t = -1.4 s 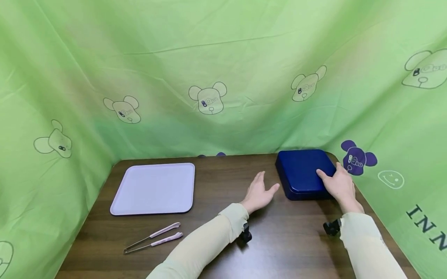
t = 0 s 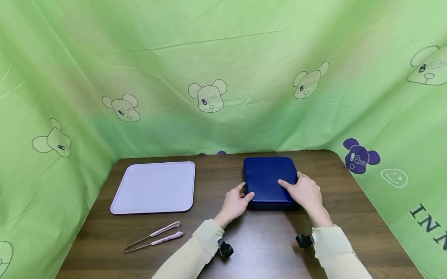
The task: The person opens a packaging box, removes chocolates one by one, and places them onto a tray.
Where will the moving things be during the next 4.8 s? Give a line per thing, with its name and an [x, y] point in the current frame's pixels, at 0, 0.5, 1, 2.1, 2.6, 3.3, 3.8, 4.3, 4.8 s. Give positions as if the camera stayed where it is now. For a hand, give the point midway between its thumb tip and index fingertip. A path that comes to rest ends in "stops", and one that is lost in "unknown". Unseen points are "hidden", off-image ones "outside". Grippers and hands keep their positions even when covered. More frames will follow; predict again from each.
dark blue tin lid: [272, 179] [253, 181] [243, 181] [239, 180] stops
dark blue chocolate tin base: [273, 207] [254, 210] [244, 211] [241, 208] stops
left hand: [261, 187] [243, 191] [233, 192] [228, 187] stops
right hand: [301, 176] [283, 177] [273, 178] [269, 177] [269, 177] [275, 177] stops

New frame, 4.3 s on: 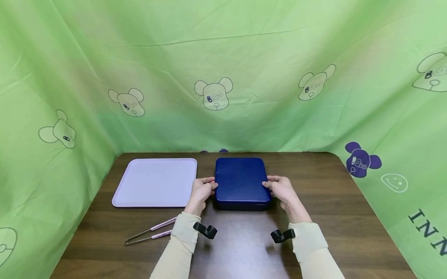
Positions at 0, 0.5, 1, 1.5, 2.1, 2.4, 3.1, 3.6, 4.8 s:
dark blue chocolate tin base: [242, 207] [242, 207] [242, 207] [242, 207] [242, 207] [242, 207] [243, 202] [243, 205] [239, 196]
left hand: [229, 181] [228, 181] [229, 177] [229, 175] [229, 176] [230, 174] [230, 169] [230, 172] [229, 184]
right hand: [276, 180] [276, 180] [275, 175] [274, 173] [275, 174] [275, 172] [273, 166] [273, 168] [277, 183]

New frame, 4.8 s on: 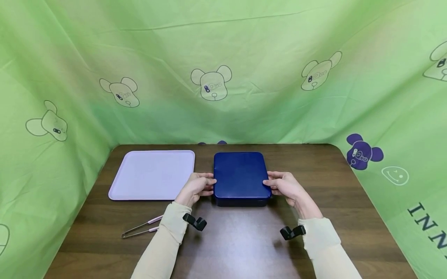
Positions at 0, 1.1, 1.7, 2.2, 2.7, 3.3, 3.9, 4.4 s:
dark blue tin lid: [241, 174] [240, 170] [241, 166] [242, 165] [244, 162] [245, 157] [246, 152] [243, 151]
left hand: [228, 178] [226, 173] [224, 164] [224, 163] [226, 158] [224, 156] stops
right hand: [276, 177] [276, 170] [278, 162] [282, 162] [285, 157] stops

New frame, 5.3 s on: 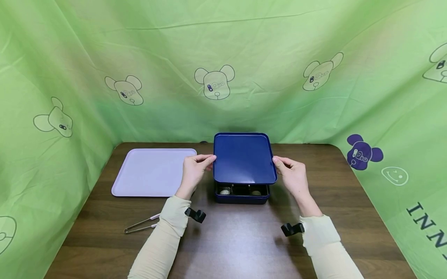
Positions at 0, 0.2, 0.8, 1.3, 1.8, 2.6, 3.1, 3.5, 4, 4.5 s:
dark blue tin lid: [244, 158] [246, 158] [270, 161] [296, 165] [308, 171] [303, 182] stops
left hand: [228, 156] [229, 157] [255, 163] [282, 167] [302, 174] [308, 182] [307, 182] [302, 180] [243, 157] [196, 182]
right hand: [285, 157] [287, 157] [311, 160] [336, 166] [348, 172] [347, 181] [346, 181] [338, 173] [305, 163] [287, 166]

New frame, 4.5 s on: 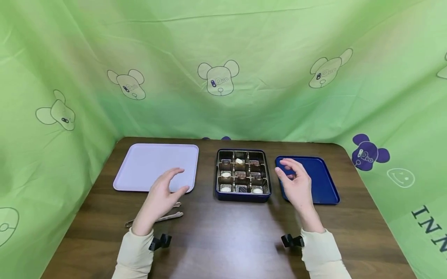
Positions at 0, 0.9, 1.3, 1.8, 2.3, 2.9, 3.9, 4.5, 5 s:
pink-tipped metal tongs: [159, 215] [152, 216] [153, 215] [152, 214] [156, 195] [181, 160] [211, 155] [221, 157] [223, 158]
left hand: [198, 179] [167, 215] [167, 217] [166, 215] [171, 198] [195, 165] [224, 158] [229, 157] [235, 158]
right hand: [290, 165] [281, 163] [280, 163] [279, 165] stops

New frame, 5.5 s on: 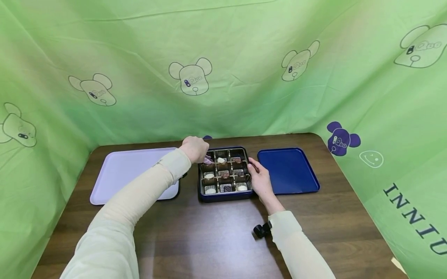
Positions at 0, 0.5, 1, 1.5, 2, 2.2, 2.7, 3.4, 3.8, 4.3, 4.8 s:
pink-tipped metal tongs: [205, 158] [202, 155] [199, 147] [183, 139] [157, 145] [151, 148] [149, 153] [150, 156] [149, 153] [154, 149] [171, 145]
round dark chocolate: hidden [210, 160] [210, 151] [197, 142] [172, 149] [166, 152] [163, 157] [165, 157] [165, 158] [165, 158] hidden
left hand: [217, 158] [212, 154] [208, 148] [192, 143] [170, 148] [164, 152] [161, 158] [165, 157] [164, 152] [170, 148] [187, 146]

